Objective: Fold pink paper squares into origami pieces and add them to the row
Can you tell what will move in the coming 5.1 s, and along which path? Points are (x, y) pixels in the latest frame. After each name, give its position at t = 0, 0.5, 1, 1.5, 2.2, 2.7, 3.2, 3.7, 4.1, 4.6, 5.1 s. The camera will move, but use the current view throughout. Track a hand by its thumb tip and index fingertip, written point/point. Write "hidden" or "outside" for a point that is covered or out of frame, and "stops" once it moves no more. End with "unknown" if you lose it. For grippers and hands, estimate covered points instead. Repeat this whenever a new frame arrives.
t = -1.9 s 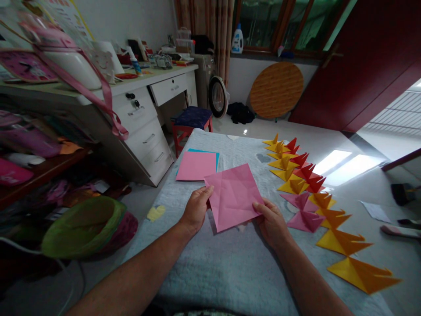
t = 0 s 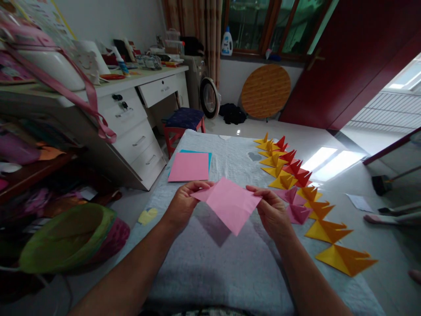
pink paper square: (228, 203) (229, 191) (228, 207) (227, 202) (227, 201) (227, 205) stops
left hand: (211, 195)/(208, 190) (206, 197)/(219, 188) (215, 217)/(231, 209) (215, 215)/(216, 217) (212, 203)/(216, 193) (212, 209)/(219, 207) (209, 208)/(219, 202) (210, 209)/(220, 202) (210, 209)/(220, 203) (211, 207)/(220, 201) (212, 209)/(221, 205)
right hand: (255, 198)/(257, 196) (251, 202)/(250, 200) (249, 217)/(233, 199) (243, 216)/(231, 212) (246, 203)/(245, 197) (246, 207)/(244, 210) (246, 205)/(243, 207) (246, 205)/(243, 208) stops

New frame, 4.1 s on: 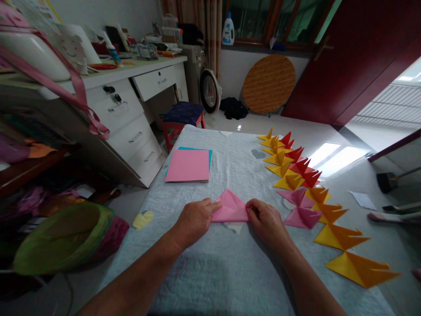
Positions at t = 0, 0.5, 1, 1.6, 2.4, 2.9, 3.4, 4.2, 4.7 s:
left hand: (210, 211)/(221, 205) (212, 209)/(221, 202) (213, 211)/(222, 206) (212, 211)/(222, 206) (213, 211)/(221, 207) (221, 220)/(223, 218) (204, 242)/(210, 223) (207, 245)/(212, 225) (197, 244)/(198, 227)
right hand: (250, 210)/(246, 212) (250, 209)/(247, 212) (251, 211)/(247, 213) (250, 211)/(247, 213) (250, 210)/(246, 212) (244, 215)/(241, 218) (236, 233)/(216, 217) (234, 238)/(218, 220) (264, 240)/(246, 220)

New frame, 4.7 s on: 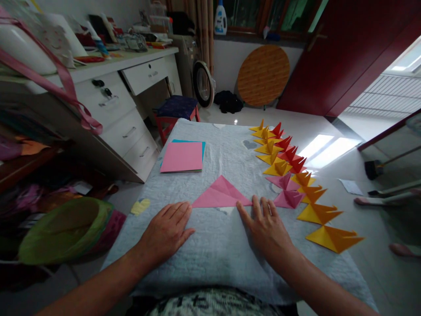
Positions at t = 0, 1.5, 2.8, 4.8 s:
pink paper square: (222, 195) (225, 186) (218, 192) (220, 197)
left hand: (192, 225)/(193, 211) (212, 204)/(212, 190) (207, 188)/(200, 172) (206, 193)/(206, 184)
right hand: (253, 220)/(237, 204) (251, 192)/(247, 191) (237, 194)/(234, 181) (244, 199)/(238, 188)

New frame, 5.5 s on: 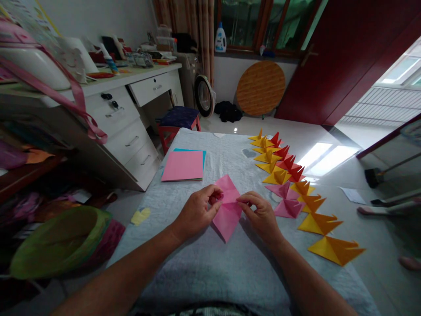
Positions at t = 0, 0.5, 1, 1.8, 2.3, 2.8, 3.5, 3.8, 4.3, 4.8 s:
pink paper square: (226, 206) (228, 213) (228, 214) (218, 205) (217, 202) (219, 203) (221, 205) (222, 208) (221, 212) (221, 202)
left hand: (220, 202)/(224, 195) (224, 199)/(225, 202) (231, 206)/(232, 206) (222, 195)/(217, 199) (219, 200)/(218, 199) (215, 195)/(216, 184) (216, 203)/(212, 192) (217, 205)/(215, 197) (221, 209)/(219, 192) (227, 211)/(221, 202)
right hand: (240, 203)/(236, 202) (239, 203)/(238, 200) (238, 204)/(237, 207) (237, 217)/(228, 216) (225, 227)/(215, 224) (222, 224)/(217, 222) (232, 207)/(229, 199) (230, 208)/(230, 194) (230, 210)/(230, 208) (235, 206)/(233, 208)

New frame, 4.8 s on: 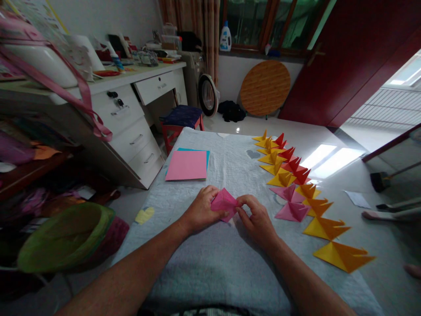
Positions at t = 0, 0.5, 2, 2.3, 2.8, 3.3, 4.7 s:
pink paper square: (225, 203) (235, 206) (239, 216) (235, 202) (234, 199) (228, 192) (228, 187)
left hand: (231, 213)/(225, 204) (235, 215)/(231, 199) (234, 202)/(230, 212) (226, 191)/(224, 202) (229, 195)/(222, 197) (228, 197)/(223, 197) (221, 199)/(221, 187)
right hand: (239, 208)/(237, 209) (236, 206)/(234, 207) (248, 193)/(239, 200) (247, 200)/(238, 200) (236, 203)/(237, 202) (239, 199)/(242, 189) (242, 197)/(240, 192)

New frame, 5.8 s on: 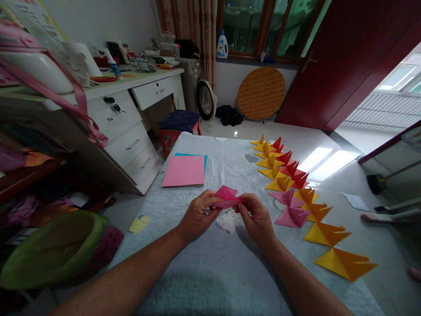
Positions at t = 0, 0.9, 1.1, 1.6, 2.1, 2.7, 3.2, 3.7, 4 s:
left hand: (221, 207)/(228, 204) (220, 208)/(224, 205) (221, 208)/(227, 208) (221, 208)/(225, 205) (220, 208)/(227, 206) (220, 208)/(226, 207) (225, 209)/(231, 207) (233, 203)/(231, 205) (232, 204)/(227, 208)

